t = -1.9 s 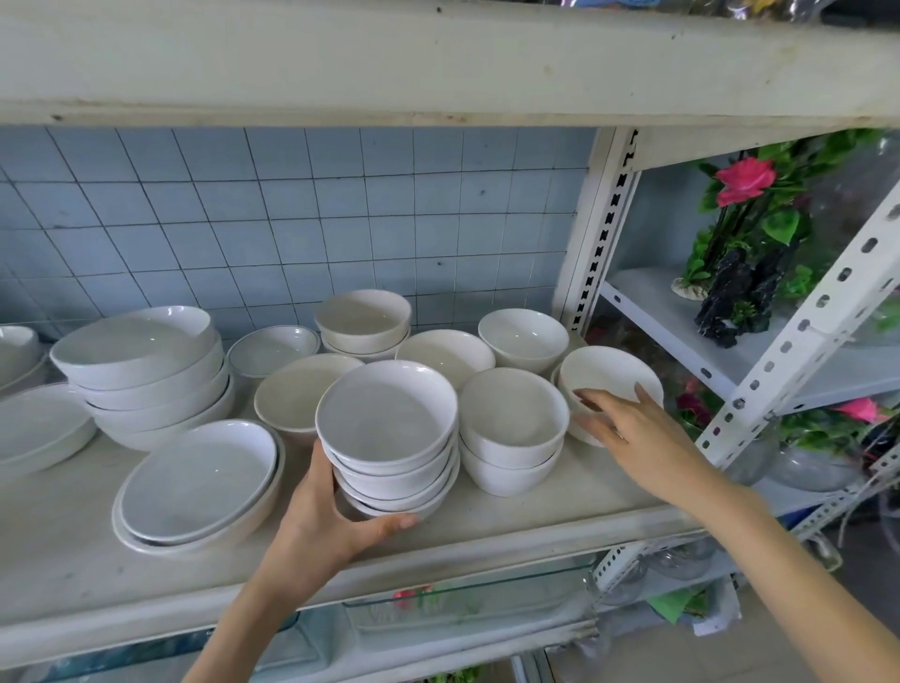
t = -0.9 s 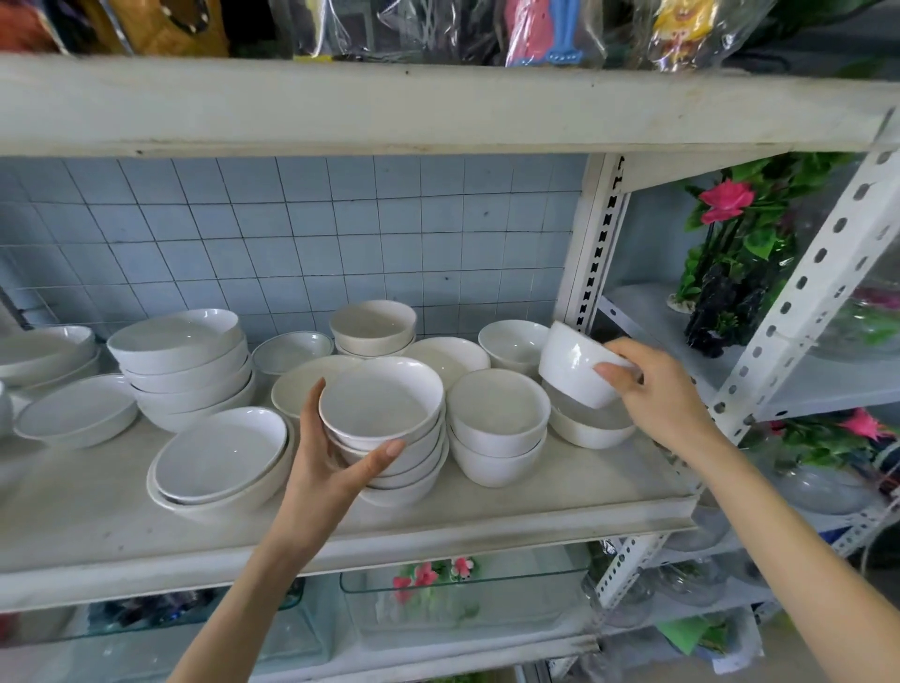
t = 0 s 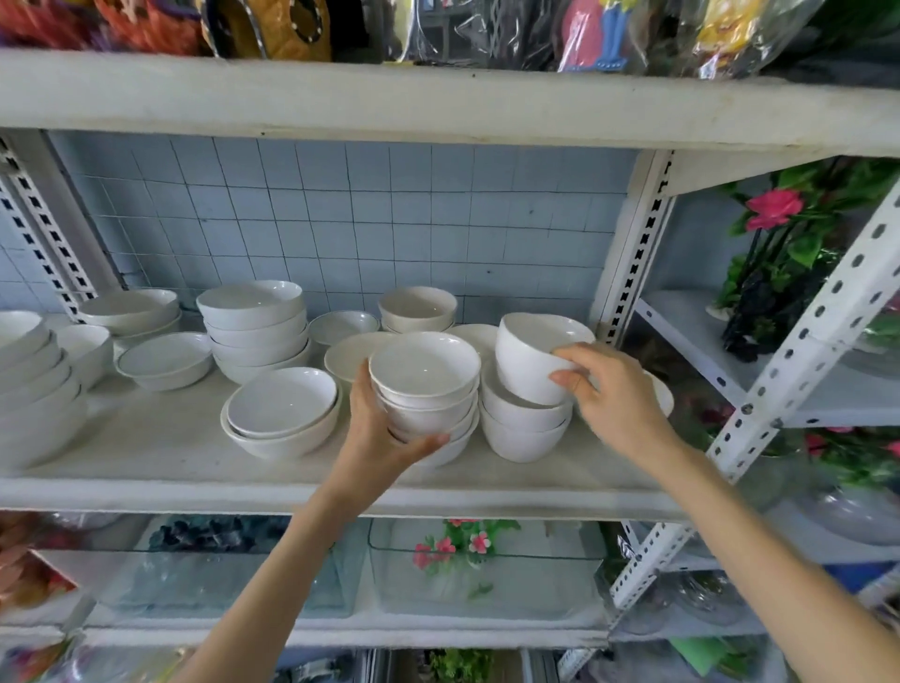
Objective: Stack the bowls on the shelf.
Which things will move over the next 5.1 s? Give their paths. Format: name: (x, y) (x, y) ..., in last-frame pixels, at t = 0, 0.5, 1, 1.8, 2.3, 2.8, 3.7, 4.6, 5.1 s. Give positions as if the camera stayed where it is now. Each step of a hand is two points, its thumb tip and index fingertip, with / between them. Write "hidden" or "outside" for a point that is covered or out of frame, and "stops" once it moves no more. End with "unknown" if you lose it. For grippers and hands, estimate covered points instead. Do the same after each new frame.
small deep white bowl: (541, 358) (522, 365) (525, 366) (525, 366) (525, 366) (525, 366) (525, 366) hidden hidden
cream footed bowl: (658, 399) (658, 399) (658, 399) (622, 400) (657, 388) (576, 322) (128, 338) outside outside
left hand: (454, 433)/(385, 355) (444, 462)/(398, 378) (444, 461)/(401, 380) (445, 445)/(403, 369) (441, 434)/(394, 353) (495, 370)/(454, 275) (216, 371)/(192, 306) outside outside
right hand: (555, 372)/(547, 360) (537, 391)/(532, 388) (564, 382)/(574, 346) (635, 425)/(633, 412) (677, 406)/(675, 387) (610, 355)/(608, 335) (260, 358)/(291, 285) outside outside

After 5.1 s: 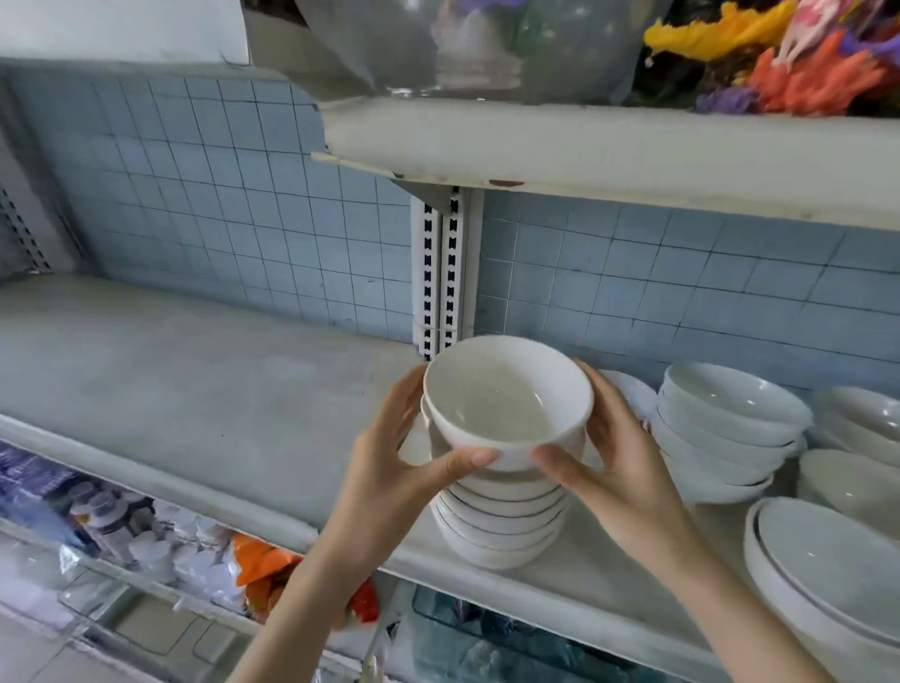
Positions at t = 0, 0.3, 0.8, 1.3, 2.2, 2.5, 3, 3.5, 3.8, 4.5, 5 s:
cream footed bowl: (508, 401) (510, 424) (513, 428) (508, 443) (508, 443) (508, 443) (508, 443) (508, 443) (508, 443) (508, 443) (502, 462)
cream footed bowl: (502, 357) (502, 357) (502, 357) (502, 357) (502, 357) (507, 329) (516, 307) (525, 319) (525, 369) (511, 401) (511, 401)
left hand: (500, 455)/(453, 360) (488, 469)/(457, 382) (479, 466)/(459, 378) (424, 380)/(443, 359) (497, 373)/(483, 353) (491, 351)/(478, 317) (509, 292)/(484, 286) (505, 340)/(482, 290) (494, 413)/(479, 329) (480, 451)/(468, 373) (495, 510)/(463, 380)
right hand: (538, 447)/(551, 354) (515, 465)/(556, 380) (506, 472)/(550, 395) (576, 388)/(582, 354) (502, 380)/(526, 355) (510, 349)/(535, 323) (532, 294)/(554, 290) (534, 343)/(557, 298) (525, 419)/(571, 342) (507, 454)/(547, 375) (515, 495)/(560, 391)

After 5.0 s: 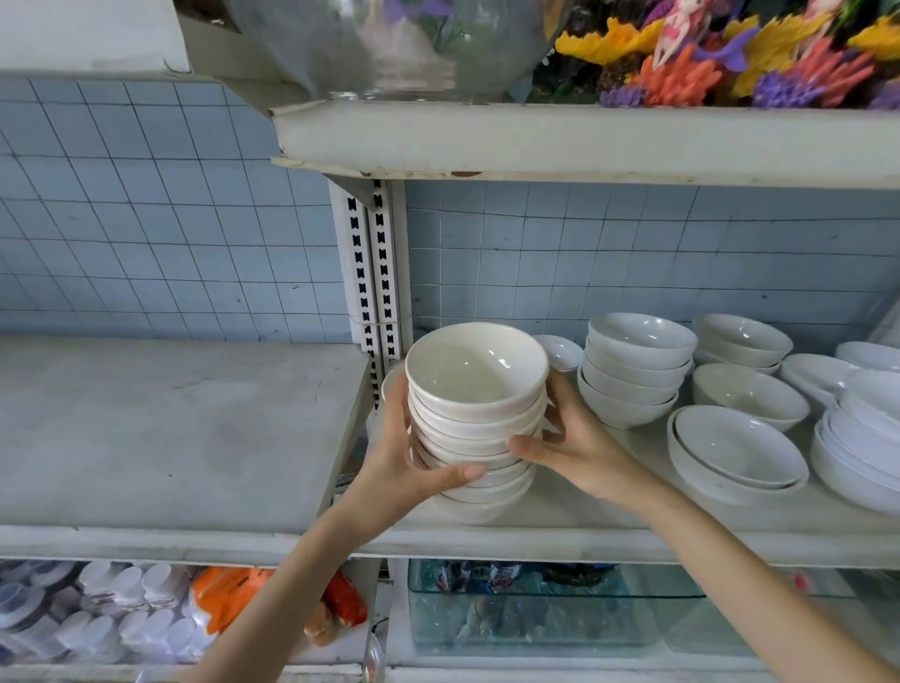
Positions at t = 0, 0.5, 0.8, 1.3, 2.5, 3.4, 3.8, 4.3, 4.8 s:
cream footed bowl: (477, 427) (473, 434) (465, 437) (409, 442) (402, 454) (402, 463) (403, 460) (408, 452) (409, 441)
cream footed bowl: (477, 370) (472, 374) (466, 374) (408, 377) (401, 384) (398, 390) (398, 386) (404, 383) (408, 375)
tall stack of cream bowls: (475, 479) (473, 480) (465, 484) (417, 486) (414, 496) (414, 501) (415, 499) (419, 491) (419, 486)
shallow white dish: (544, 386) (544, 386) (544, 386) (544, 386) (539, 418) (542, 438) stops
small dark-rimmed bowl: (455, 348) (455, 348) (455, 348) (455, 348) (455, 348) (465, 354) (485, 366) (493, 366) (529, 381)
left hand: (487, 464)/(431, 360) (484, 518)/(423, 397) (476, 518)/(421, 400) (426, 524)/(385, 410) (437, 529)/(392, 446) (439, 523)/(386, 444) (442, 519)/(389, 440) (438, 524)/(386, 427) (441, 522)/(388, 418)
right hand: (506, 444)/(516, 354) (497, 462)/(507, 377) (488, 460)/(505, 376) (434, 464)/(461, 374) (524, 458)/(540, 462) (487, 373)/(477, 382) (492, 390)/(511, 391) (511, 370)/(511, 380) (551, 399)/(546, 395)

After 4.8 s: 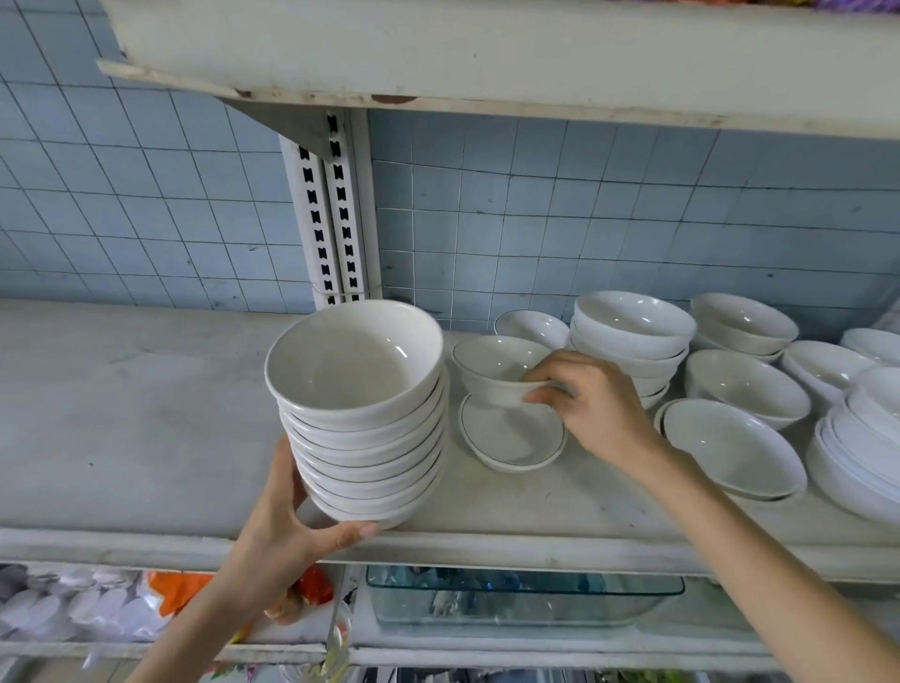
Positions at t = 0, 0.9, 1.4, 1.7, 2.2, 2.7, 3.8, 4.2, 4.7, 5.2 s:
shallow white dish: (512, 434) (512, 434) (512, 434) (512, 434) (512, 434) (512, 434) (512, 434) (512, 434) (512, 434) (498, 463)
small dark-rimmed bowl: (502, 369) (513, 417) (508, 420) (508, 420) (508, 420) (508, 420) (508, 420) (508, 420) (508, 420) (504, 448)
small dark-rimmed bowl: (532, 330) (532, 330) (532, 330) (532, 330) (528, 332) (494, 341) (486, 315) (515, 357) (512, 401) (513, 399)
right hand: (526, 390)/(520, 385) (536, 453)/(528, 455) (518, 403)/(514, 382) (502, 353)/(502, 329) (509, 364)/(522, 362) (509, 369)/(488, 362) (504, 330)/(494, 321) (532, 375)/(528, 367) (542, 428)/(528, 427) (505, 466)/(511, 429)

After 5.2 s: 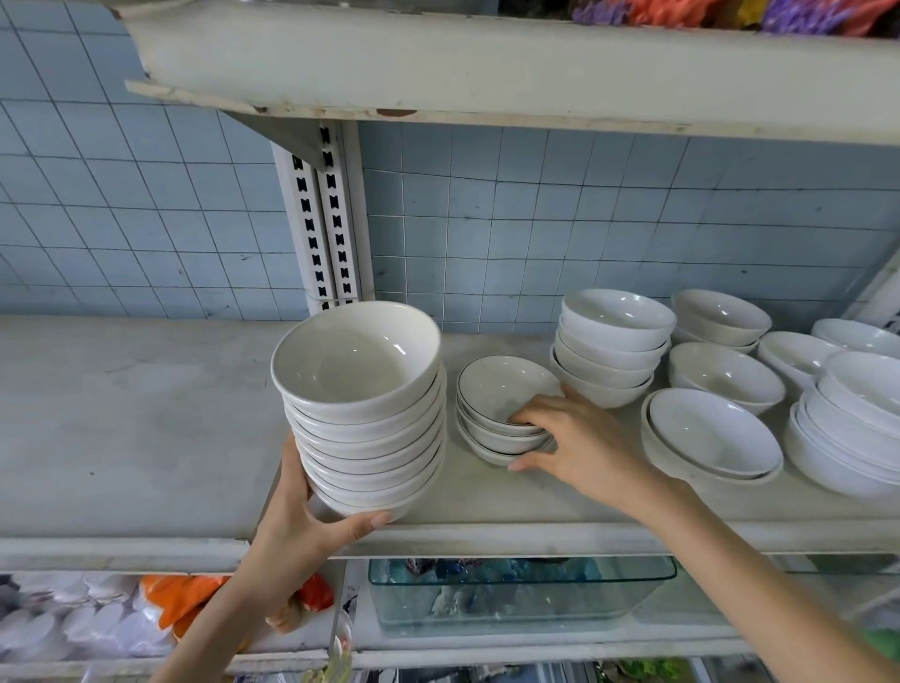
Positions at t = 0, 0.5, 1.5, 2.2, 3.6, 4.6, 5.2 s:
cream footed bowl: (361, 428) (360, 429) (356, 440) (358, 442) (373, 391) (376, 383) (376, 383)
cream footed bowl: (356, 360) (355, 361) (345, 369) (347, 371) (369, 333) (373, 362) (373, 362)
tall stack of cream bowls: (370, 480) (369, 481) (368, 486) (368, 488) (380, 442) stops
shallow white dish: (495, 453) (492, 437) (502, 413) stops
small dark-rimmed bowl: (501, 438) (501, 421) (503, 398) stops
small dark-rimmed bowl: (508, 393) (509, 378) (515, 361) stops
white footed bowl: hidden hidden hidden hidden (496, 249) (367, 314) (372, 314)
left hand: (390, 523)/(327, 405) (390, 523)/(327, 402) (399, 529)/(328, 416) (396, 528)/(320, 416) (398, 488)/(331, 376) (340, 347)/(324, 299) (339, 347)/(315, 293)
right hand: (502, 458)/(506, 422) (504, 437)/(514, 413) (429, 369)/(413, 350) (435, 353)/(442, 356) (533, 261)/(526, 246) (384, 346)/(366, 297) (385, 348)/(422, 267)

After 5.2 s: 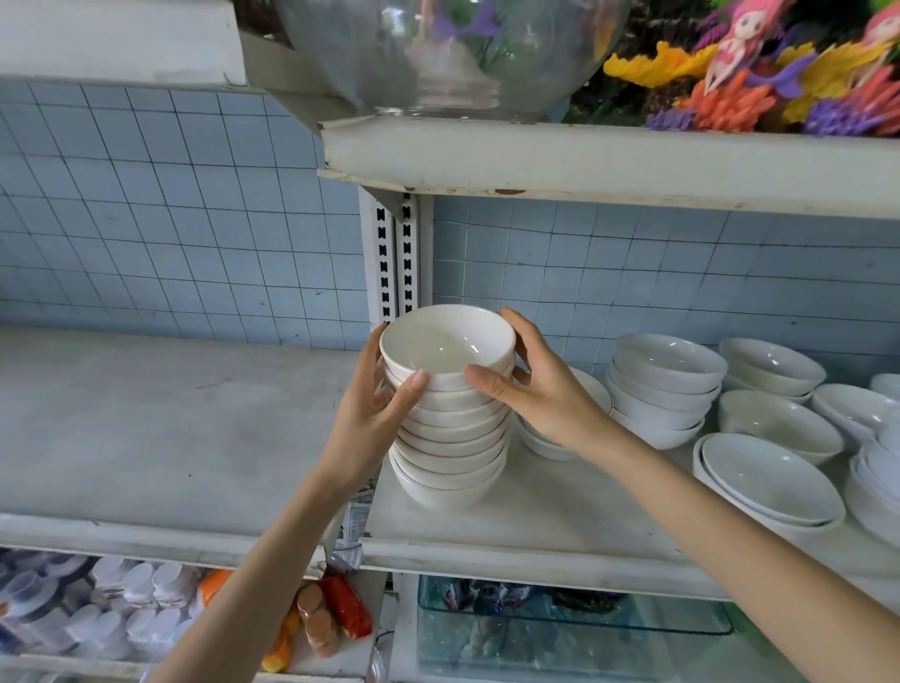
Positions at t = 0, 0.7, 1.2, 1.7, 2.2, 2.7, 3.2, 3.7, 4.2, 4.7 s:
cream ceramic bowl: (771, 365) (771, 365) (771, 365) (771, 365) (771, 365) (771, 365) (769, 364) (840, 332) outside outside
left hand: (425, 373)/(402, 326) (393, 415)/(353, 338) (465, 505)/(424, 435) (754, 571)/(649, 490) (882, 402)/(826, 338) (799, 390)/(731, 334) (783, 383)/(722, 351) (846, 324)/(784, 321) outside/(881, 313) outside
right hand: (470, 375)/(494, 307) (559, 404)/(589, 355) (790, 525)/(813, 444) outside outside (874, 380)/(836, 331) (812, 399)/(777, 374) outside/(875, 328) outside outside

